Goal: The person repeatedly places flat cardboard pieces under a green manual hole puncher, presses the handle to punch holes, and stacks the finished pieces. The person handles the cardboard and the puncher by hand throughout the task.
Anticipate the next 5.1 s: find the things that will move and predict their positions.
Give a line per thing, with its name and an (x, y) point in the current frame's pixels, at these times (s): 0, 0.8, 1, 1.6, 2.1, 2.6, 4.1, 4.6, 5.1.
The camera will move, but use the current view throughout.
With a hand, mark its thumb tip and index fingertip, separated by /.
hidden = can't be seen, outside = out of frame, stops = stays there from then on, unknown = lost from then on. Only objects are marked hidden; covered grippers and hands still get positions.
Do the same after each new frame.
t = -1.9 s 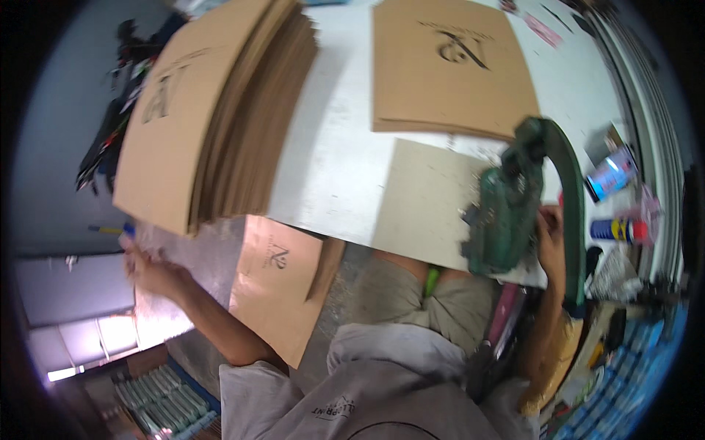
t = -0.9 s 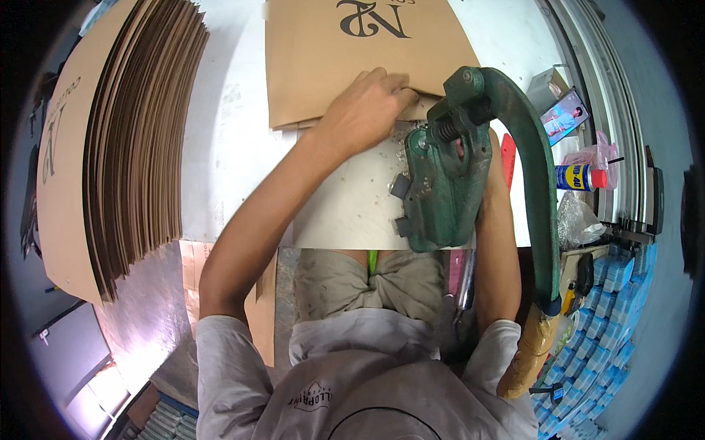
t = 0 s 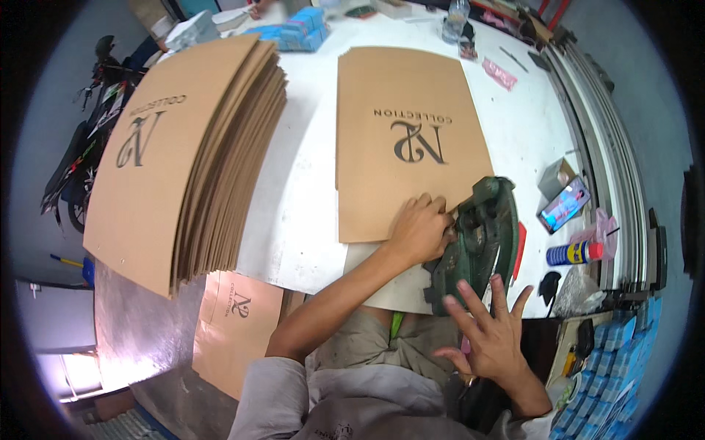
brown paper bag with logo: (410, 148) (405, 132) (408, 126) (414, 136) (417, 138) (435, 137) (449, 163) (446, 158) (425, 124)
left hand: (447, 237)/(445, 223) (389, 224)/(398, 203) (394, 213)/(407, 193) (398, 210)/(411, 191) (401, 208)/(414, 190) (417, 210)/(436, 194) (453, 235)/(451, 225) (451, 232)/(448, 220) (411, 186)/(423, 177)
right hand: (439, 357)/(447, 306) (485, 250)/(485, 244) (480, 235)/(482, 225) (470, 234)/(473, 222) (472, 233)/(476, 218) (490, 219)/(487, 211) (482, 230)/(476, 230) (445, 348)/(459, 291) (487, 262)/(489, 247)

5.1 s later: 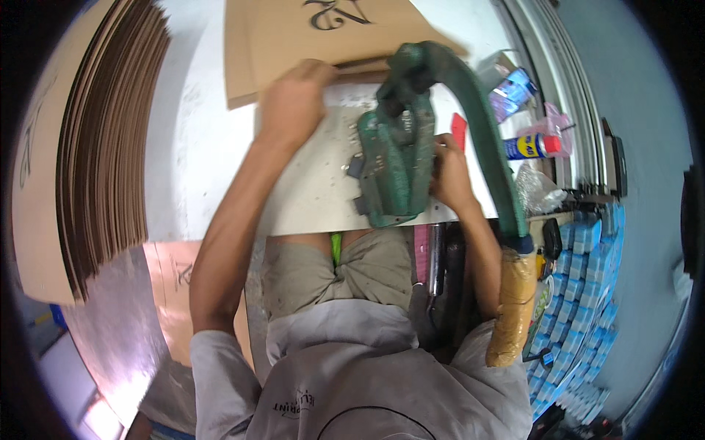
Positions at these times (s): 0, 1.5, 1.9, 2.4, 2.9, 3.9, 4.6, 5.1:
brown paper bag with logo: (336, 24) (306, 50) (308, 59) (318, 76) (314, 80) (321, 66) (328, 68) (330, 69)
green hole puncher with taped lever handle: (430, 143) (430, 143) (430, 143) (430, 143) (403, 132) (420, 138) stops
left hand: (320, 86)/(334, 73) (322, 98)/(332, 84) (336, 104)/(350, 95) (380, 134)/(372, 121) (369, 135)/(369, 116) (312, 123)/(333, 104) (320, 122)/(338, 108) (326, 123)/(340, 108)
right hand: (428, 164)/(427, 148) (413, 134)/(411, 126) (418, 113)/(411, 109) (436, 125)/(434, 124) (409, 283)/(390, 213) (395, 143)/(400, 126) (390, 150)/(397, 120) (396, 143)/(401, 116)

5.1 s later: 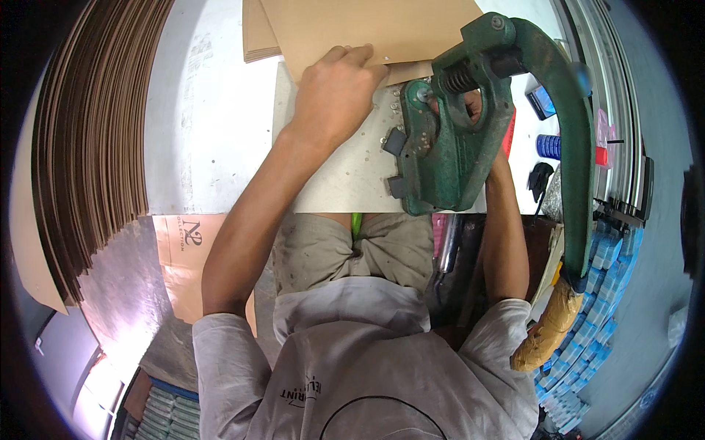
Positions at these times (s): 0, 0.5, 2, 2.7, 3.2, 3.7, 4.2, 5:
brown paper bag with logo: (369, 22) (374, 21) (388, 24) outside hidden hidden hidden (49, 110)
left hand: (360, 84)/(378, 68) (363, 80)/(383, 67) (412, 100)/(411, 83) (362, 29)/(366, 18) unknown
right hand: (436, 115)/(444, 86) (454, 102)/(452, 95) (536, 139)/(526, 111) (484, 137)/(487, 120) (472, 143)/(467, 128) (482, 135)/(478, 126) (585, 134)/(582, 128) (104, 44)/(108, 40)

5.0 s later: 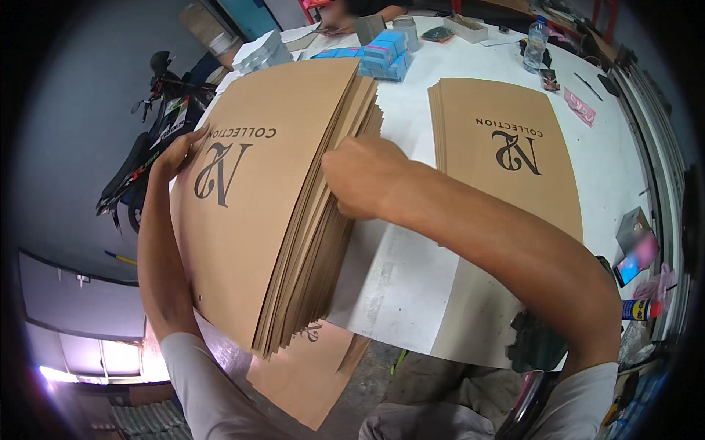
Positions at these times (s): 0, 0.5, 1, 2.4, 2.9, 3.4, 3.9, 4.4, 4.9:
brown paper bag with logo: (253, 181) (254, 185) (251, 200) (256, 188) stops
left hand: (207, 125)/(212, 141) (189, 161)/(191, 174) (178, 194)/(189, 204) (165, 324)/(143, 301) (259, 303)/(220, 307) (248, 295)/(214, 302) (247, 293)/(222, 296) (243, 311)/(205, 308) (486, 282)/(490, 254)
right hand: (353, 191)/(353, 186) (381, 113)/(381, 102) (348, 318)/(355, 304) (450, 10)/(442, 10) (651, 237)/(640, 224) (558, 290)/(556, 283) (563, 298)/(562, 293) (566, 301)/(565, 294) (553, 295)/(554, 283)

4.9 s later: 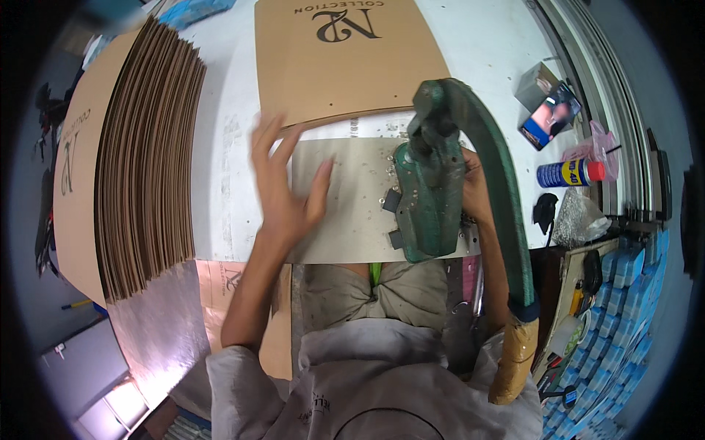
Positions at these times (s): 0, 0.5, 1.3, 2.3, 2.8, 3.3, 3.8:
brown paper bag with logo: (348, 46) (345, 55) (349, 97) (343, 75) (342, 70) (348, 69) (358, 72)
left hand: (317, 164)/(294, 128) (365, 110)/(372, 90) (407, 166)/(405, 150) (386, 151)/(390, 135) (330, 159)/(339, 133) (317, 155)/(343, 136) (335, 153)/(355, 132)
right hand: (435, 165)/(433, 152) (450, 156)/(449, 151) (451, 156)/(446, 151) (522, 222)/(501, 176) (461, 184)/(462, 171) (432, 169)/(433, 151) (433, 159)/(430, 148)

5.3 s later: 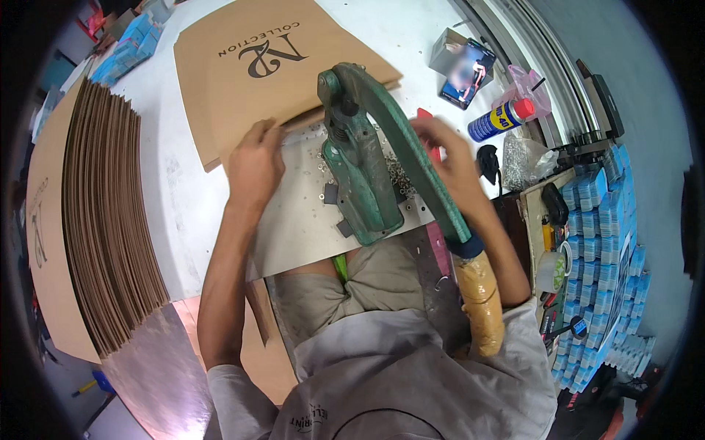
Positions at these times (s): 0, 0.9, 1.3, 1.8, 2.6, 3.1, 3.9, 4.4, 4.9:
brown paper bag with logo: (281, 71) (207, 84) (241, 86) (247, 91) (257, 105) (268, 119) (257, 124) (262, 115) (259, 112)
left hand: (278, 139)/(282, 128) (253, 115)/(245, 112) (280, 136)/(274, 140) (274, 134)/(276, 115) (301, 140)/(311, 122) (340, 153)/(332, 137) (331, 153)/(324, 141) (324, 151)/(330, 134) (260, 181)/(271, 151)
right hand: (417, 143)/(409, 130) (390, 158)/(390, 155) (392, 158)/(397, 156) (369, 142)/(364, 131) (369, 117)/(359, 116) (370, 133)/(367, 134) (425, 143)/(418, 119) (507, 243)/(471, 167) (389, 142)/(388, 130)

